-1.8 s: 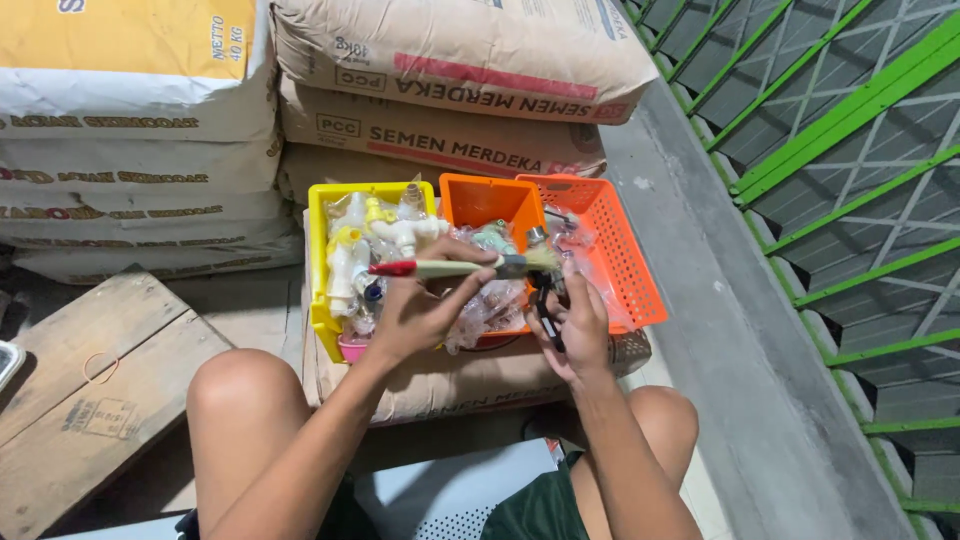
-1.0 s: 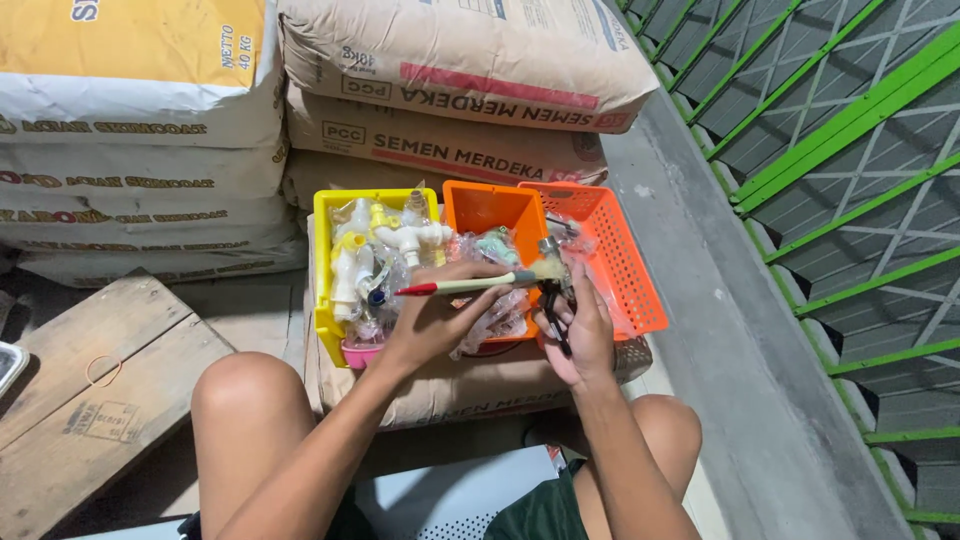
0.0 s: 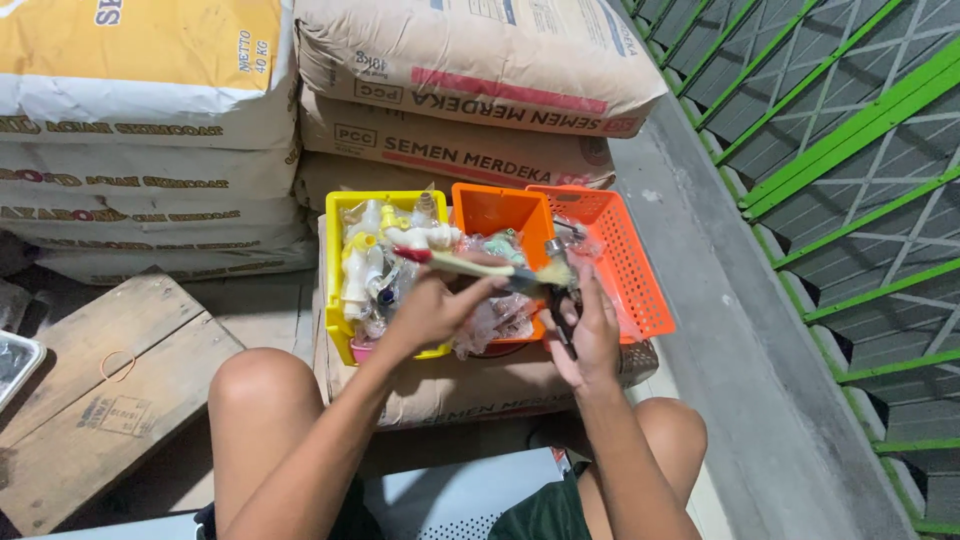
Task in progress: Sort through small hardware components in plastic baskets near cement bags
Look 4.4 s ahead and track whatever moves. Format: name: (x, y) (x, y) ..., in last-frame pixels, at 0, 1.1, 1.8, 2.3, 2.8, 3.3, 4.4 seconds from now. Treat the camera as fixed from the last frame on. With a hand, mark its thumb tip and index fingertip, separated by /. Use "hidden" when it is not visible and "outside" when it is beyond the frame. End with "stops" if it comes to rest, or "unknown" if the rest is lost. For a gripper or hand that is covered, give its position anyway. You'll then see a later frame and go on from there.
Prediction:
paintbrush with red-tipped cream handle: (483, 268) (466, 254) (472, 262) (454, 247) (460, 253) (437, 237) (452, 239)
metal faucet with black lever: (562, 294) (543, 308) (556, 298) (546, 293) (549, 299) (551, 292) (569, 284)
left hand: (500, 274)/(507, 254) (483, 267)/(490, 247) (494, 270)/(502, 252) (481, 264)/(487, 247) (482, 262)/(484, 245) (475, 249)/(477, 231) (487, 258)/(488, 239)
right hand: (582, 267)/(557, 260) (562, 277)/(545, 259) (582, 277)/(567, 256) (569, 280)/(552, 257) (578, 274)/(563, 253) (572, 274)/(555, 259) (586, 262)/(568, 272)

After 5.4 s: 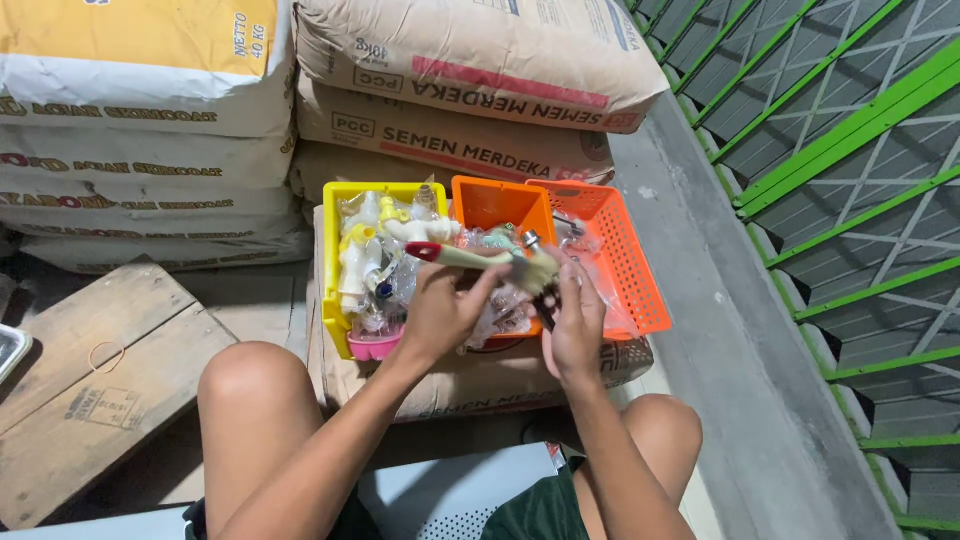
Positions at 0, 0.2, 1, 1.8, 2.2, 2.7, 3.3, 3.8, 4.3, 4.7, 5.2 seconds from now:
paintbrush with red-tipped cream handle: (483, 262) (457, 243) (478, 260) (608, 298) (651, 277) (556, 326) (552, 294) (581, 286) (590, 295) (566, 314) (561, 318)
metal faucet with black lever: (546, 294) (541, 292) (484, 305) (470, 281) (477, 284) (480, 304) (480, 303) (480, 301) (480, 296) stops
left hand: (504, 272)/(503, 257) (486, 263)/(488, 250) (480, 255)/(502, 258) (446, 229)/(488, 233) (451, 230)/(497, 237) (452, 233)/(497, 241) (469, 240)/(506, 255) (470, 242)/(506, 256) (476, 244)/(495, 245) (483, 242)/(503, 253) (486, 240)/(520, 262)
right hand: (565, 271)/(550, 249) (553, 273)/(542, 252) (499, 320)/(501, 310) (624, 280)/(630, 237) (622, 265)/(596, 266) (509, 304)/(508, 286) (521, 297)/(520, 284) (517, 295)/(516, 293) (550, 289)/(529, 275) (516, 292)/(515, 266) (500, 310)/(497, 307)

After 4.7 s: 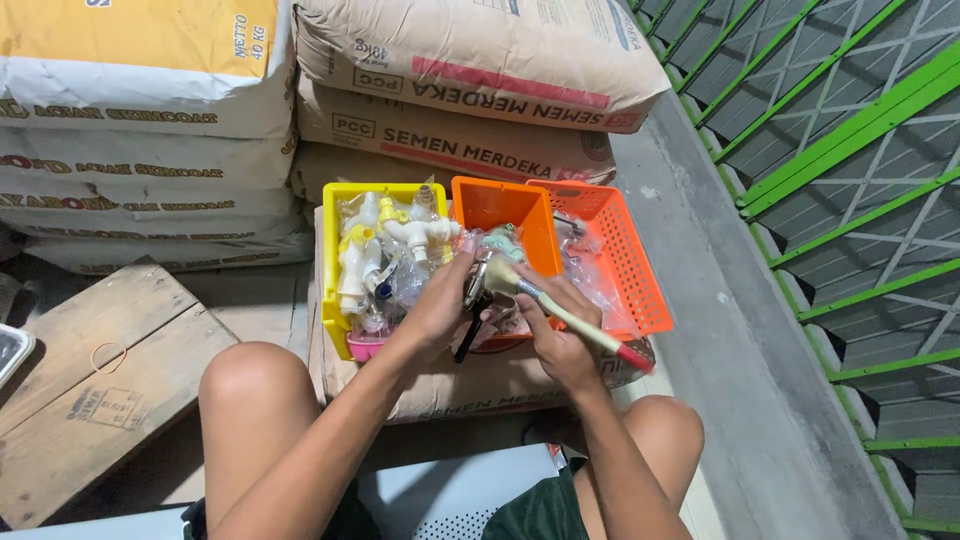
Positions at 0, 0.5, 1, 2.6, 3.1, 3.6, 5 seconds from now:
paintbrush with red-tipped cream handle: (567, 315) (562, 319) (565, 323) (580, 284) (581, 275) (577, 241) (578, 294)
metal faucet with black lever: (477, 295) (480, 291) (474, 299) (559, 276) (548, 269) (514, 292) (478, 298)
left hand: (484, 242)/(505, 253) (487, 240)/(521, 262) (478, 242)/(500, 260) unknown
right hand: (517, 293)/(516, 266) (501, 310)/(498, 308) (513, 300)/(505, 276) (574, 273)/(557, 275) (573, 272)/(548, 271) (537, 244)/(506, 244) (527, 286)/(525, 270)

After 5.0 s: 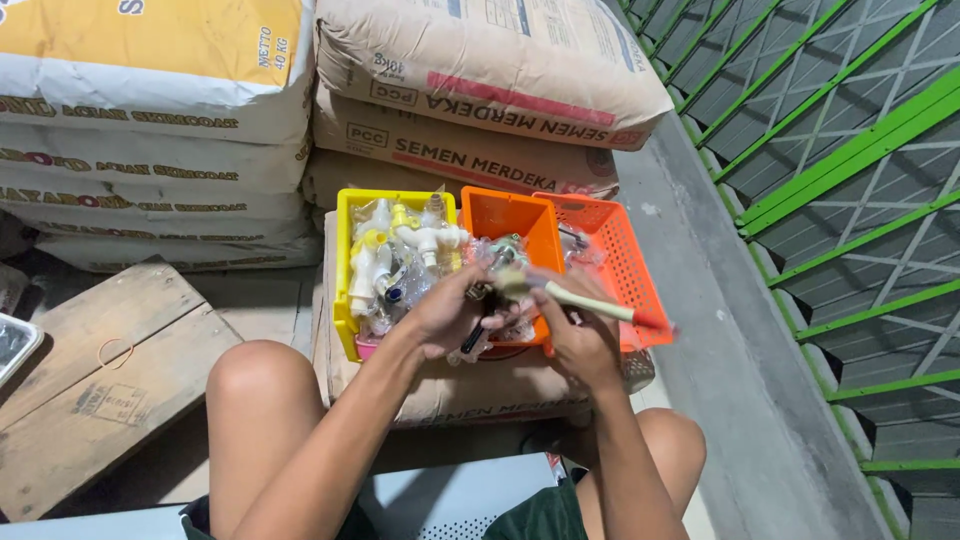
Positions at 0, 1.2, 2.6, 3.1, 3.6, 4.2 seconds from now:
paintbrush with red-tipped cream handle: (582, 300) (590, 261) hidden (510, 296) (510, 296) hidden
metal faucet with black lever: (483, 303) (440, 258) (569, 288) (634, 323) (611, 328) (574, 303)
clear plastic bag: (597, 288) (597, 288) (597, 288) (597, 288) (599, 298) (550, 281)
left hand: (501, 268)/(518, 262) (430, 226)/(449, 239) (545, 283)/(558, 284) (455, 229)/(474, 220) (444, 221)/(458, 208) (490, 273)/(500, 256)
right hand: (533, 291)/(531, 276) (560, 273)/(559, 291) (577, 267)/(547, 253) (625, 307)/(630, 327) (593, 317)/(608, 342) (540, 299)/(535, 321)

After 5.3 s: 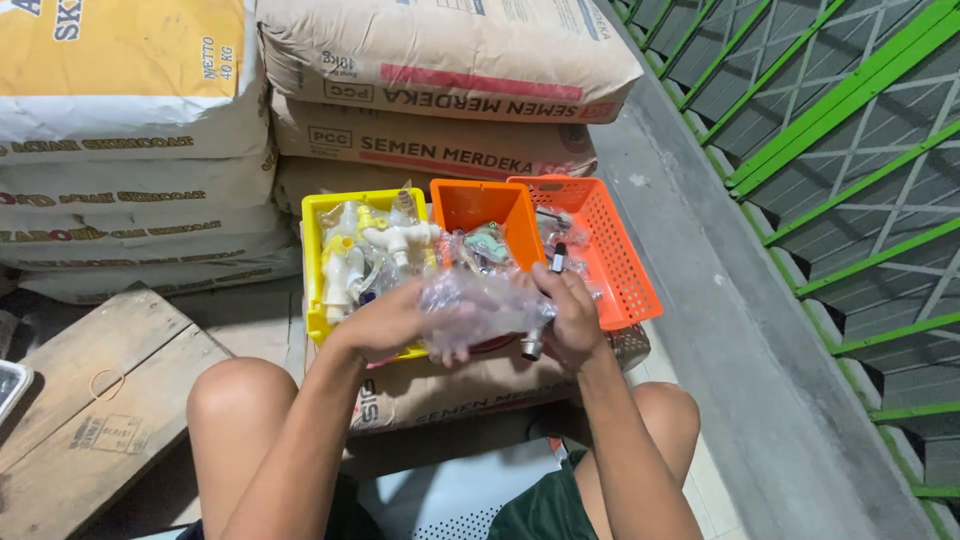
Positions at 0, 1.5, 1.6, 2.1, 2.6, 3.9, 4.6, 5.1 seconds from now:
metal faucet with black lever: (543, 307) (514, 286) (508, 269) (505, 286) (519, 268) (489, 315) (489, 270) (487, 277)
clear plastic bag: (480, 307) (419, 232) (427, 238) (432, 250) (419, 238) (360, 245) (418, 259) (424, 268)
left hand: (475, 311)/(489, 294) (450, 259)/(441, 257) (466, 274)/(458, 273) (450, 264)/(445, 275) (455, 260)/(454, 269) (461, 261)/(456, 285) (476, 262)/(476, 285) (464, 256)/(467, 223)
right hand: (541, 271)/(540, 316) (496, 281)/(502, 265) (493, 286)/(502, 253) (497, 287)/(508, 270) (519, 284)/(533, 282) (473, 305)/(482, 303) (535, 283)/(535, 282) (534, 287)/(532, 281)

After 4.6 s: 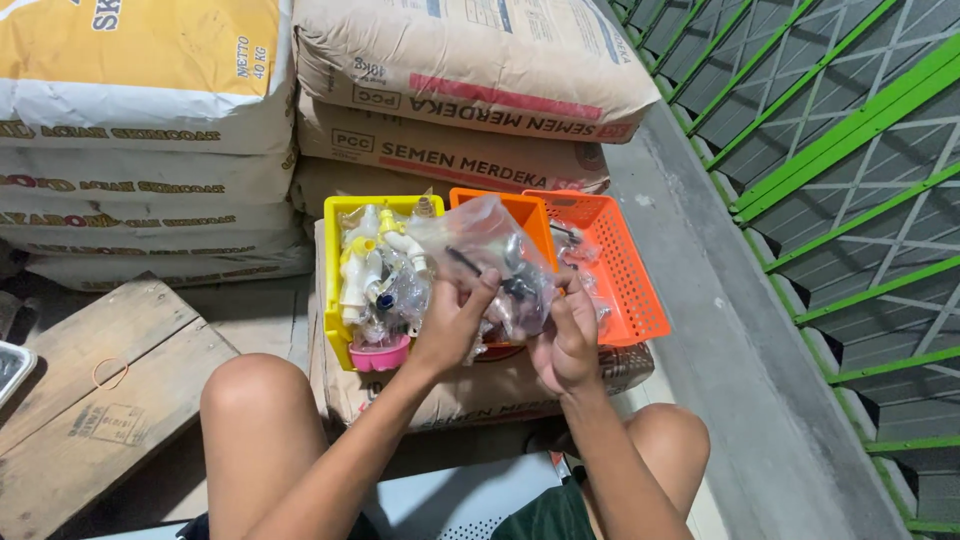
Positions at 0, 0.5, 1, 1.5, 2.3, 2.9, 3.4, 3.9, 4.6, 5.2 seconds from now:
metal faucet with black lever: (510, 278) (509, 284) (521, 296) (527, 334) (512, 306) (526, 317) (519, 317) (511, 318) (526, 319) (520, 313)
clear plastic bag: (487, 258) (495, 269) (516, 275) (530, 320) (512, 297) (516, 312) (519, 308) (512, 307) (526, 307) (517, 299)
left hand: (501, 269)/(496, 292) (492, 262)/(491, 230) (448, 244)/(521, 244) (534, 345)/(532, 329) (498, 285)/(517, 271) (501, 290)/(496, 280) (503, 305)/(507, 277) (489, 272)/(490, 267) (512, 299)/(510, 286) (500, 288)/(504, 277)
right hand: (554, 293)/(552, 292) (553, 297)/(551, 291) (534, 282)/(526, 279) (562, 284)/(539, 289) (510, 306)/(499, 290) (504, 328)/(502, 276) (536, 289)/(528, 284) (525, 297)/(523, 285) (539, 295)/(545, 274) (508, 300)/(529, 263)

